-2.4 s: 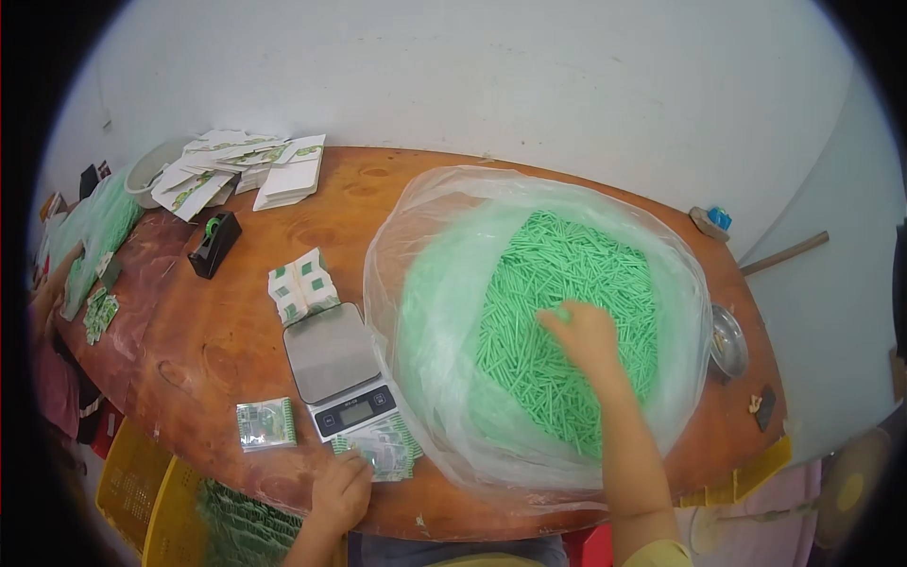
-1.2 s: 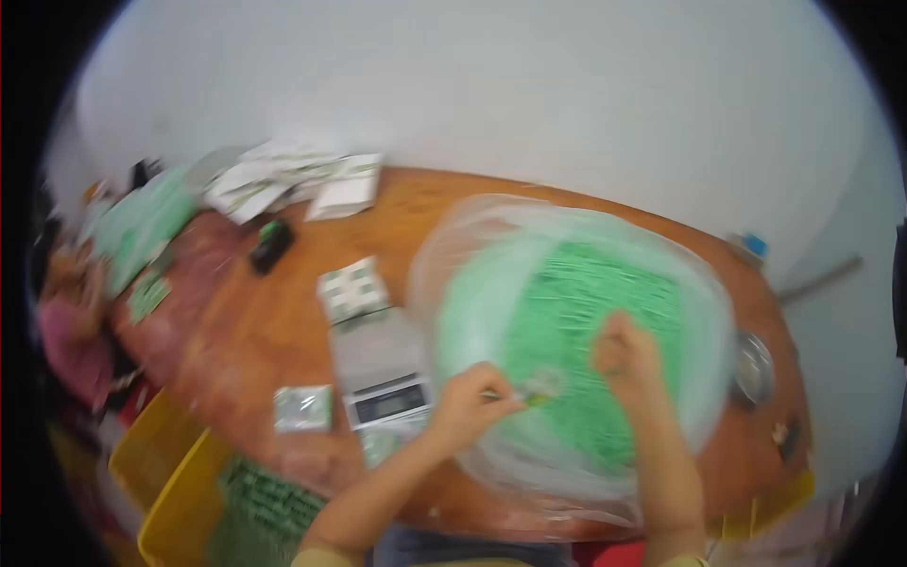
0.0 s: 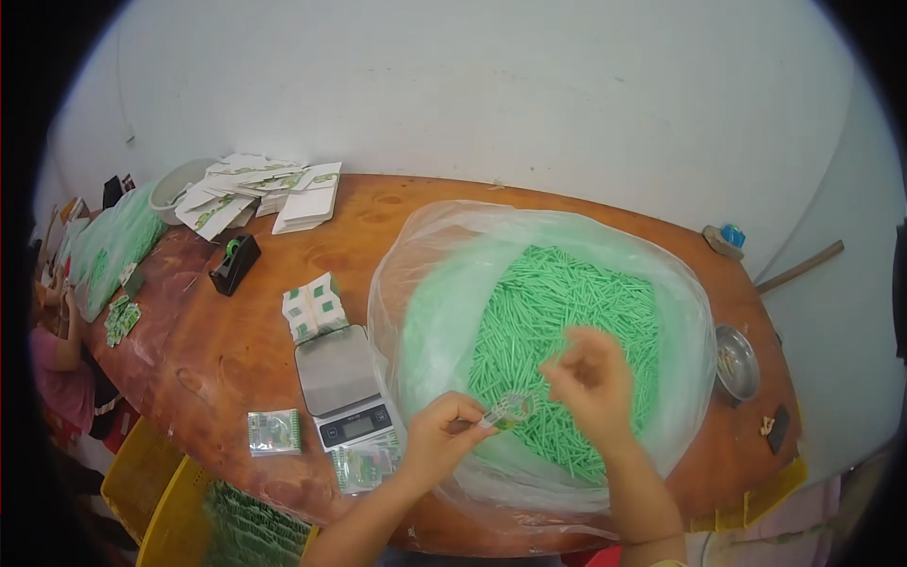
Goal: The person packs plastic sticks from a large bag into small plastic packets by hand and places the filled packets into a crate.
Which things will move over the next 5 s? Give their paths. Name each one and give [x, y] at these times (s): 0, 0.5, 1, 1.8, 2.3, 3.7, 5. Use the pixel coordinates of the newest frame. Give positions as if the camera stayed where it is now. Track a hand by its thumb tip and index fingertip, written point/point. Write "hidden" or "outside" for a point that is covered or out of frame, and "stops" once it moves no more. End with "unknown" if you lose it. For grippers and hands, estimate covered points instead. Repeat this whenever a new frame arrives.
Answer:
small clear printed plastic packet: [507, 412] [492, 424] [202, 496] hidden hidden hidden hidden
small clear printed plastic packet: [363, 466] [363, 466] [363, 466] [363, 466] [363, 466] [363, 466] [529, 408]
bunch of green plastic sticks: [558, 359] [494, 427] [202, 496] hidden hidden hidden hidden
bunch of green plastic sticks: hidden hidden hidden hidden hidden [533, 373] [560, 393]
left hand: [488, 432]/[479, 424] [471, 441]/[467, 434] [203, 501]/[197, 487] [203, 521]/[195, 524] [238, 516]/[221, 497] [329, 456]/[324, 434] [531, 422]/[515, 416]
right hand: [551, 369]/[561, 343] [519, 438]/[527, 418] [376, 507]/[349, 490] [523, 307]/[531, 305] [506, 300]/[511, 302] [541, 371]/[536, 367] [567, 356]/[546, 381]

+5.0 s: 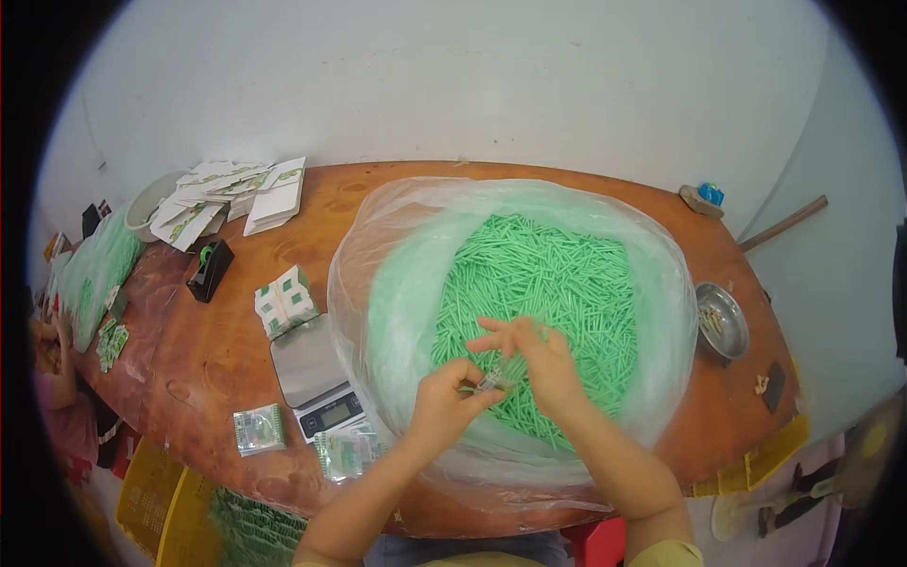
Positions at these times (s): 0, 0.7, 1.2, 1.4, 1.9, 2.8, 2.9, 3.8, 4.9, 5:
small clear printed plastic packet: [496, 380] [473, 344] [494, 367] [493, 373] [485, 369] [300, 477] hidden hidden hidden hidden
bunch of green plastic sticks: [516, 360] [471, 340] [494, 363] [492, 370] [482, 368] [282, 485] hidden hidden hidden hidden
green plastic stick: hidden hidden [522, 340] [492, 357] hidden hidden hidden hidden hidden hidden
left hand: [497, 394]/[480, 388] [472, 362]/[462, 349] [487, 388]/[481, 372] [491, 389]/[486, 372] [477, 382]/[481, 362] [278, 500]/[275, 479] [198, 510]/[193, 498] [184, 515]/[173, 512] [393, 456]/[397, 452] [392, 452]/[395, 445]
right hand: [517, 321]/[501, 349] [535, 392]/[536, 393] [543, 320]/[549, 308] [501, 353]/[502, 344] [486, 354]/[491, 337] [323, 510]/[305, 508] [348, 505]/[343, 495] [470, 303]/[485, 302] [501, 320]/[514, 315] [509, 309]/[518, 303]

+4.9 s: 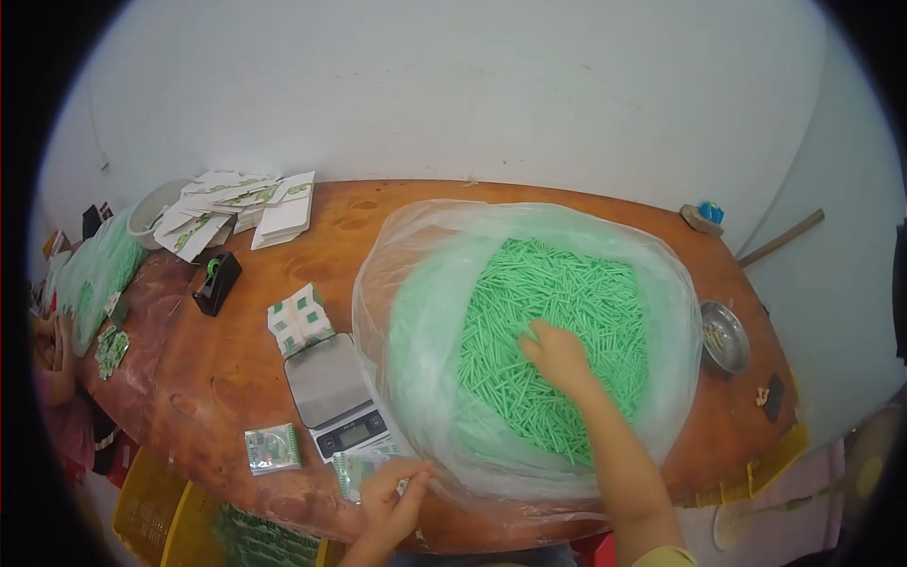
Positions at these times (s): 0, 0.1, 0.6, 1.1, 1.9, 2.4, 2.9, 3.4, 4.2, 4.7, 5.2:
small clear printed plastic packet: [363, 471] [363, 471] [363, 471] [363, 471] [440, 469] [516, 402] [264, 516] hidden hidden hidden hidden
bunch of green plastic sticks: [529, 333] [543, 325] [573, 328] [580, 364] [585, 351] [524, 389] [265, 515] hidden hidden hidden hidden
bunch of green plastic sticks: hidden hidden hidden hidden hidden hidden hidden hidden hidden [556, 334] [568, 309]
left hand: [424, 476]/[428, 472] [423, 472]/[426, 466] [553, 310]/[525, 269] [346, 469]/[326, 440] [453, 469]/[436, 462] [524, 412]/[521, 402] [264, 509]/[263, 494] [236, 556]/[229, 561] [245, 521]/[233, 501] [465, 364]/[458, 331] [536, 266]/[529, 271]
right hand: [523, 342]/[534, 337] [532, 331]/[540, 326] [554, 326]/[558, 319] [551, 361]/[556, 363] [566, 345]/[548, 355] [525, 395]/[512, 360] [388, 545]/[377, 501] [554, 407]/[554, 394] [552, 368]/[556, 356] [550, 346]/[550, 336] [562, 293]/[550, 287]

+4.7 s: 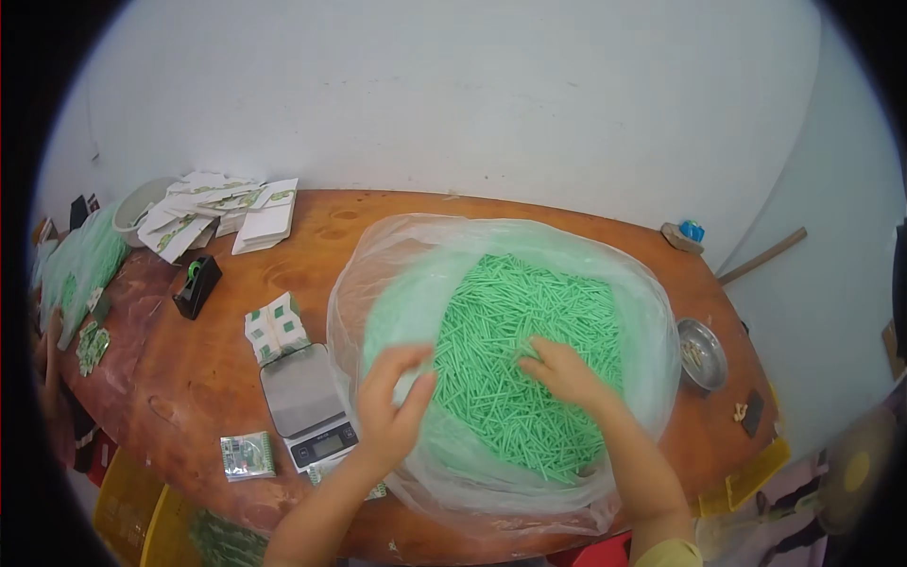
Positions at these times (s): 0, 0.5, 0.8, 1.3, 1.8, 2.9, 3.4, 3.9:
small clear printed plastic packet: [337, 472] [337, 472] [337, 472] [349, 476] [495, 422] [262, 484] hidden hidden
bunch of green plastic sticks: [529, 352] [541, 328] [528, 368] [570, 374] [562, 361] hidden hidden hidden
left hand: [435, 380]/[428, 348] [509, 284]/[503, 288] [315, 434]/[306, 407] [357, 509]/[356, 494] [491, 440]/[474, 429] [252, 512]/[250, 492] [220, 565]/[216, 566] [171, 538]/[159, 536]
right hand: [522, 363]/[523, 354] [534, 312]/[523, 305] [513, 367]/[511, 360] [551, 373]/[547, 374] [555, 335]/[541, 367] [429, 481]/[431, 435] [551, 341]/[552, 336] [528, 345]/[517, 343]

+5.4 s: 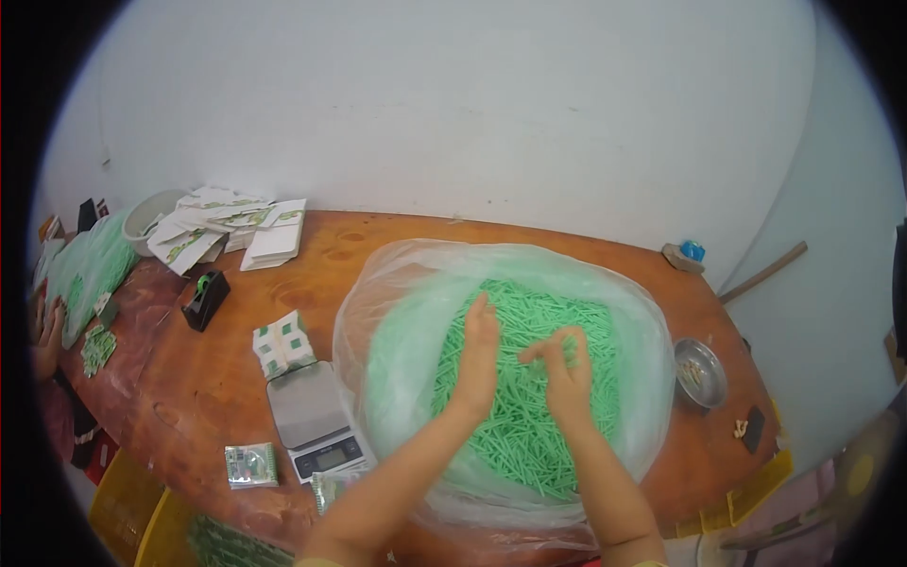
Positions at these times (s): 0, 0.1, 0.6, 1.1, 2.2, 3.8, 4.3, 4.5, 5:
small clear printed plastic packet: [333, 489] [333, 489] [333, 489] [348, 487] [517, 418] hidden hidden hidden hidden
bunch of green plastic sticks: [565, 349] [547, 369] [530, 401] [537, 401] [522, 412] hidden hidden hidden hidden
bunch of green plastic sticks: hidden hidden hidden hidden hidden hidden [499, 337] [489, 380] [518, 368]
left hand: [513, 328]/[506, 307] [509, 329]/[515, 320] [345, 513]/[343, 494] [347, 511]/[344, 508] [500, 432]/[494, 425] [175, 551]/[172, 551] [215, 523]/[217, 517] [389, 411]/[382, 388] [491, 351]/[498, 335]
right hand: [523, 353]/[529, 354] [530, 353]/[535, 356] [498, 402]/[507, 399] [510, 400]/[515, 400] [525, 395]/[501, 389] [463, 322]/[471, 321] [493, 349]/[505, 349] [484, 394]/[492, 387] [523, 364]/[518, 355]

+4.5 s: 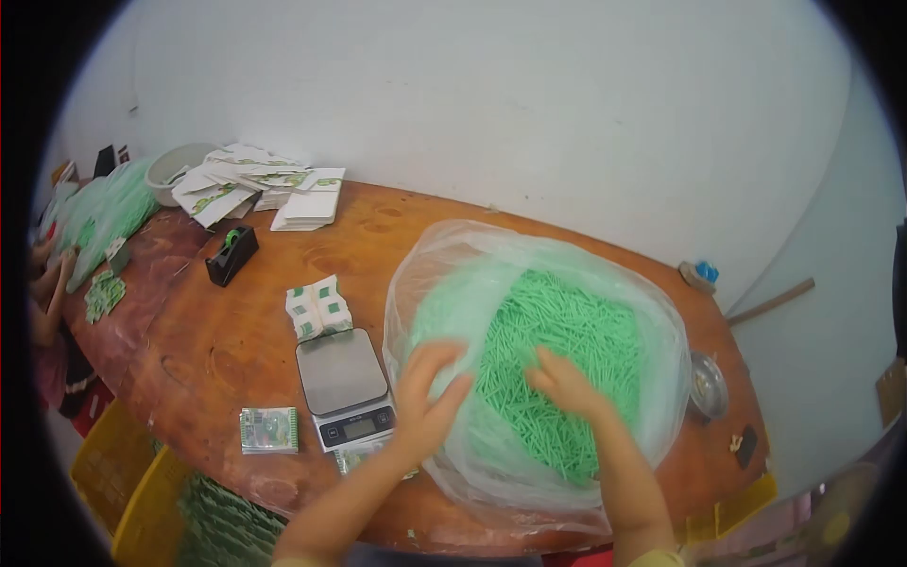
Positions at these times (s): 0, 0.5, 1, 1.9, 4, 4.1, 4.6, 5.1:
small clear printed plastic packet: [363, 459] [363, 459] [363, 459] [447, 485] hidden hidden hidden hidden
bunch of green plastic sticks: [534, 361] [568, 351] [576, 393] [582, 389] hidden hidden hidden hidden
bunch of green plastic sticks: hidden hidden hidden hidden hidden hidden [559, 360] [539, 401]
left hand: [460, 378]/[454, 354] [547, 333]/[548, 320] [356, 441]/[359, 433] [444, 476]/[446, 460] unknown
right hand: [530, 374]/[534, 369] [574, 348]/[568, 339] [567, 400]/[561, 390] [580, 354]/[574, 376] unknown

